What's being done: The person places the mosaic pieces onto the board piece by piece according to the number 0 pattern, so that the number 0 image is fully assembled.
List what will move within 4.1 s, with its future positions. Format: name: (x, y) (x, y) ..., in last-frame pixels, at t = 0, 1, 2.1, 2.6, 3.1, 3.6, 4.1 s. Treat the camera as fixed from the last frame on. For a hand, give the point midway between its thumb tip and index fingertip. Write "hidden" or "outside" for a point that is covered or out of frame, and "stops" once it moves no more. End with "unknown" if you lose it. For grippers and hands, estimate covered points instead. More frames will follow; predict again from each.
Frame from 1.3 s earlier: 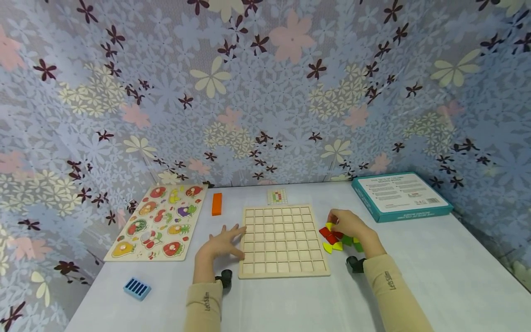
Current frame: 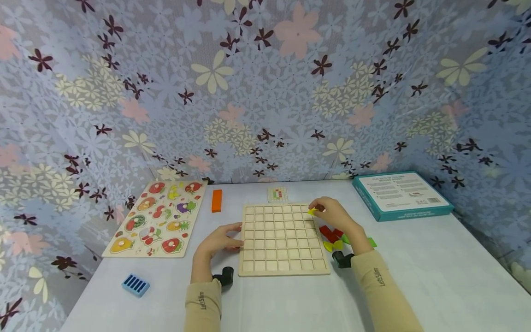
yellow quarter-circle mosaic piece: (313, 211) (282, 213) (270, 214) stops
right hand: (317, 211) (288, 211) (276, 212) stops

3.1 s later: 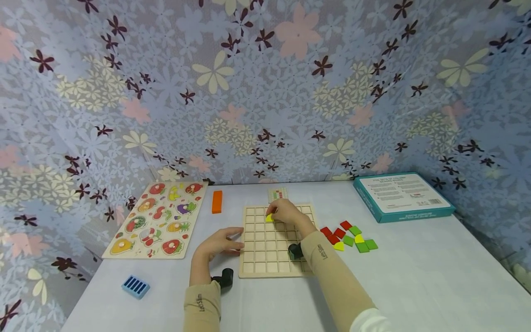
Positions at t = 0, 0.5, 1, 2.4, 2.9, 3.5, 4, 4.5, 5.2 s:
right hand: (276, 215) (276, 216) (275, 216) (278, 214) (288, 213) (302, 215) (316, 219) (332, 230) (342, 246)

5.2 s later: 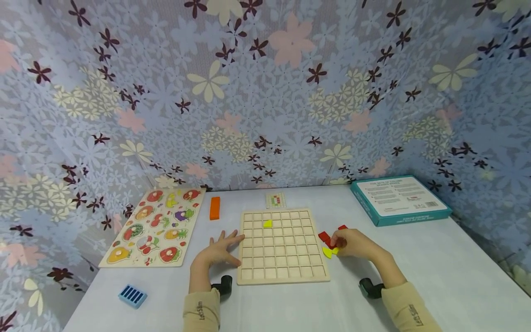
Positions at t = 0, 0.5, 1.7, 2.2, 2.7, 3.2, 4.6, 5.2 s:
yellow quarter-circle mosaic piece: (335, 251) (336, 251) (337, 247) (330, 239) (322, 235) (312, 231) (294, 221) (290, 220)
right hand: (340, 250) (341, 250) (338, 248) (331, 239) (325, 235) (317, 229) (299, 218) (297, 217)

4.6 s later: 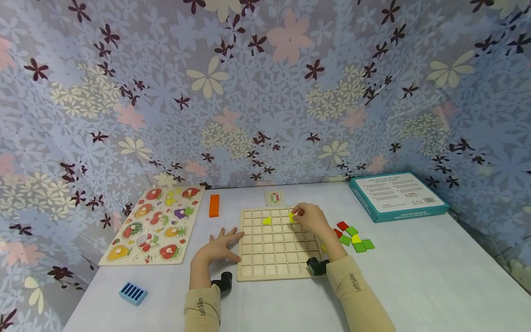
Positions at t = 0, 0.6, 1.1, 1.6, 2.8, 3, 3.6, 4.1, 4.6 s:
right hand: (298, 215) (297, 214) (293, 215) (293, 217) (298, 217) (301, 217) (313, 218) (324, 218) (333, 220)

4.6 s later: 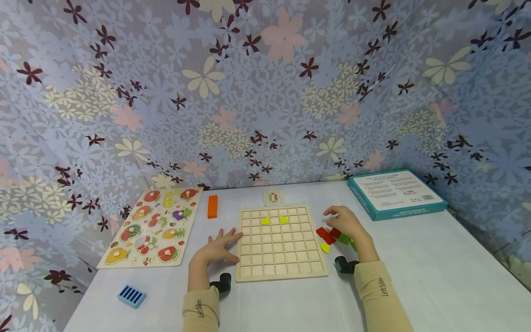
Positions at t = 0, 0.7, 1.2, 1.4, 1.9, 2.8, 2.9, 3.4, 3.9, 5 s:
red square mosaic piece: (341, 223) (341, 223) (339, 223) (339, 222) (334, 218) (318, 216) (316, 215) (302, 213) (292, 213) (275, 219)
right hand: (331, 218) (343, 222) (340, 221) (340, 221) (336, 215) (325, 213) (323, 212) (309, 210) (298, 210) (283, 215)

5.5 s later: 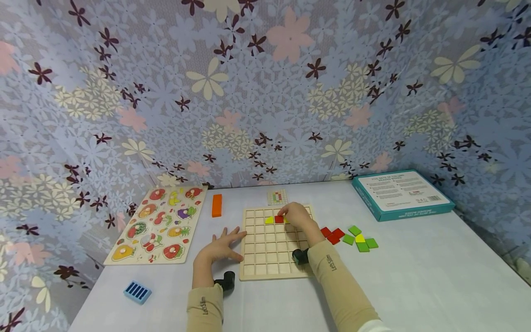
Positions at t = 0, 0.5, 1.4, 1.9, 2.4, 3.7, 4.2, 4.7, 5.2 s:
red square mosaic piece: (325, 231) (325, 231) (325, 231) (325, 231) (325, 231) (329, 229) (325, 220) (319, 219) (307, 218)
right hand: (289, 214) (290, 212) (305, 213) (318, 216) (327, 225) (332, 226) (329, 218) (324, 216) (312, 214)

